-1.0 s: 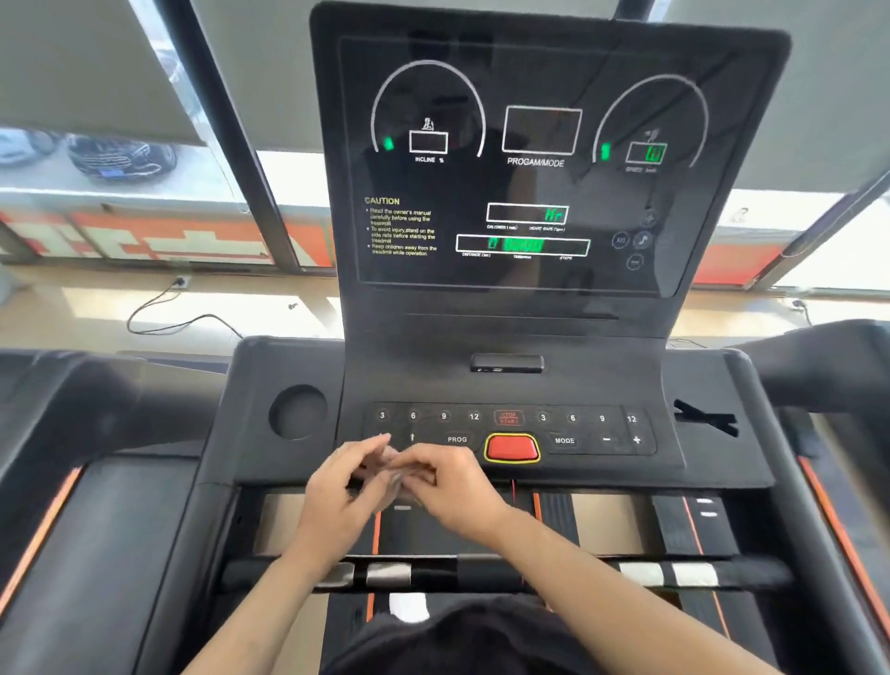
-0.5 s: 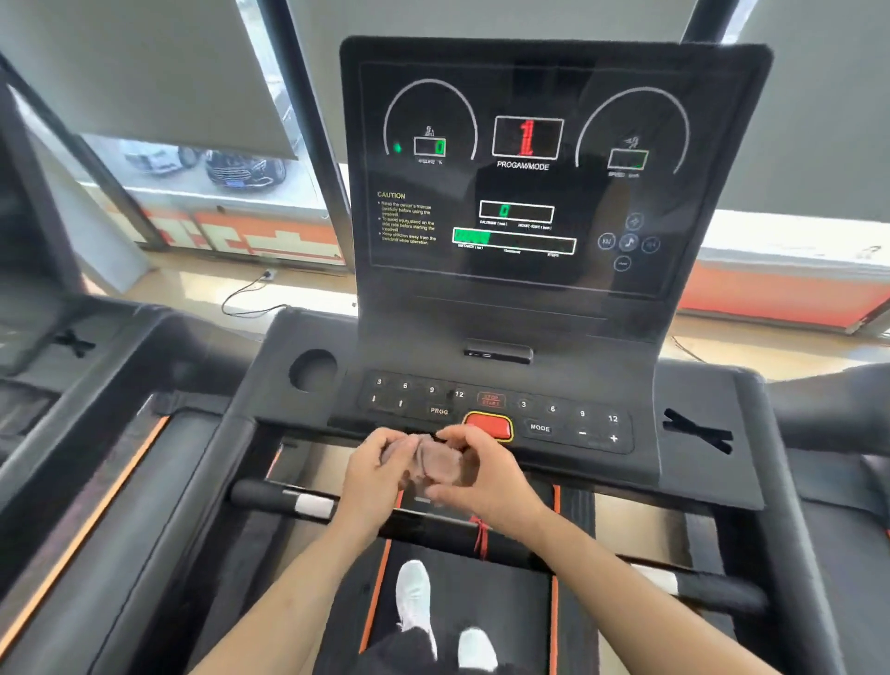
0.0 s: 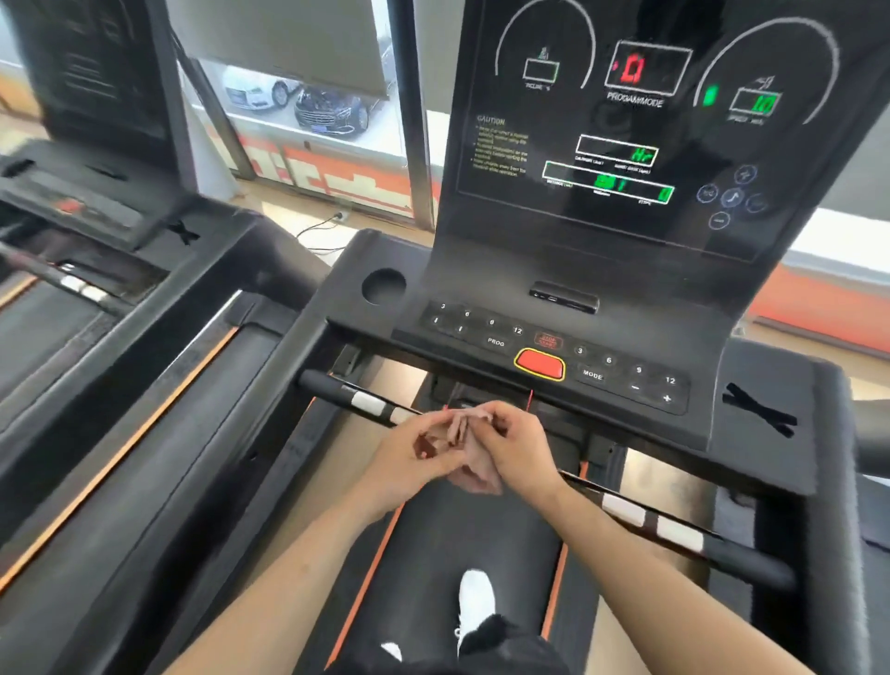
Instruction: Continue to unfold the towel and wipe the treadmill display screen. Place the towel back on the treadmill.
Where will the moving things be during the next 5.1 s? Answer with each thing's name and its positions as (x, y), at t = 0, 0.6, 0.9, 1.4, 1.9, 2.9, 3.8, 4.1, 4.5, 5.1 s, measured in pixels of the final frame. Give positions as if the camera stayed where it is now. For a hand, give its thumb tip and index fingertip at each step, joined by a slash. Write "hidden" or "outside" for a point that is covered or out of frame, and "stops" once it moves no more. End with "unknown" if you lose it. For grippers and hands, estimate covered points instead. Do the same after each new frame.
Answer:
small pink towel: (467, 448) (554, 455) (664, 399) (541, 345) (465, 362) (415, 517) outside outside hidden hidden
left hand: (467, 455)/(462, 419) (487, 452)/(502, 430) (490, 464)/(494, 444) (488, 463)/(490, 444) (486, 466)/(487, 445) (382, 516)/(380, 468) outside outside unknown
right hand: (474, 419)/(469, 426) (577, 451)/(562, 435) (688, 393)/(679, 374) (553, 345)/(543, 344) (485, 366)/(464, 367) (416, 500)/(415, 489) outside outside unknown

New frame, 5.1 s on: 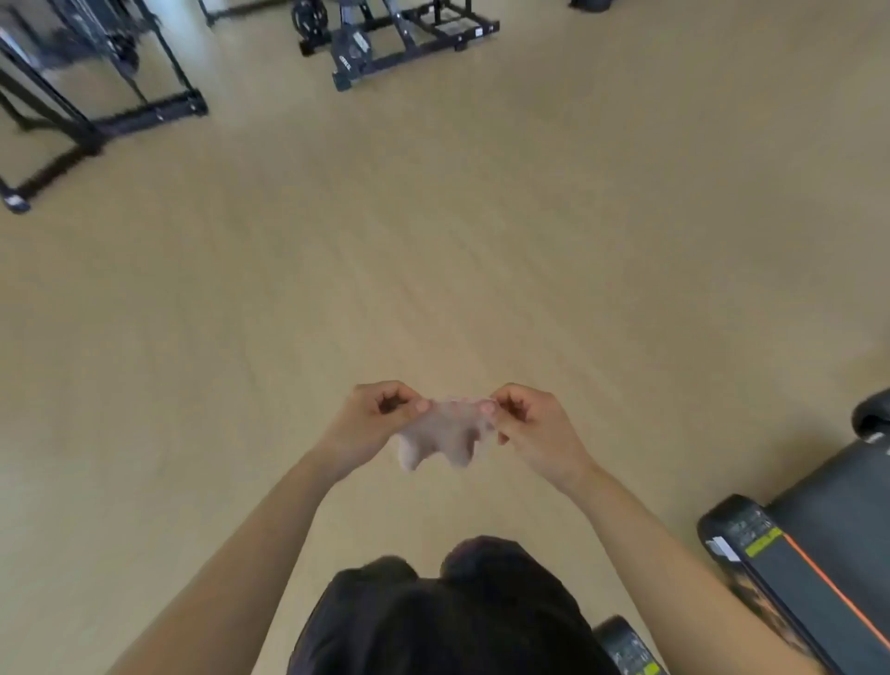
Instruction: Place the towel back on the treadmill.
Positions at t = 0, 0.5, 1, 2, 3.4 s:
small pink towel: (445, 430) (555, 268) (705, 201) outside outside
left hand: (424, 407)/(423, 418) (517, 286)/(514, 282) (669, 185)/(670, 185) outside outside
right hand: (486, 409)/(489, 423) (592, 243)/(584, 248) (771, 202)/(764, 199) outside outside

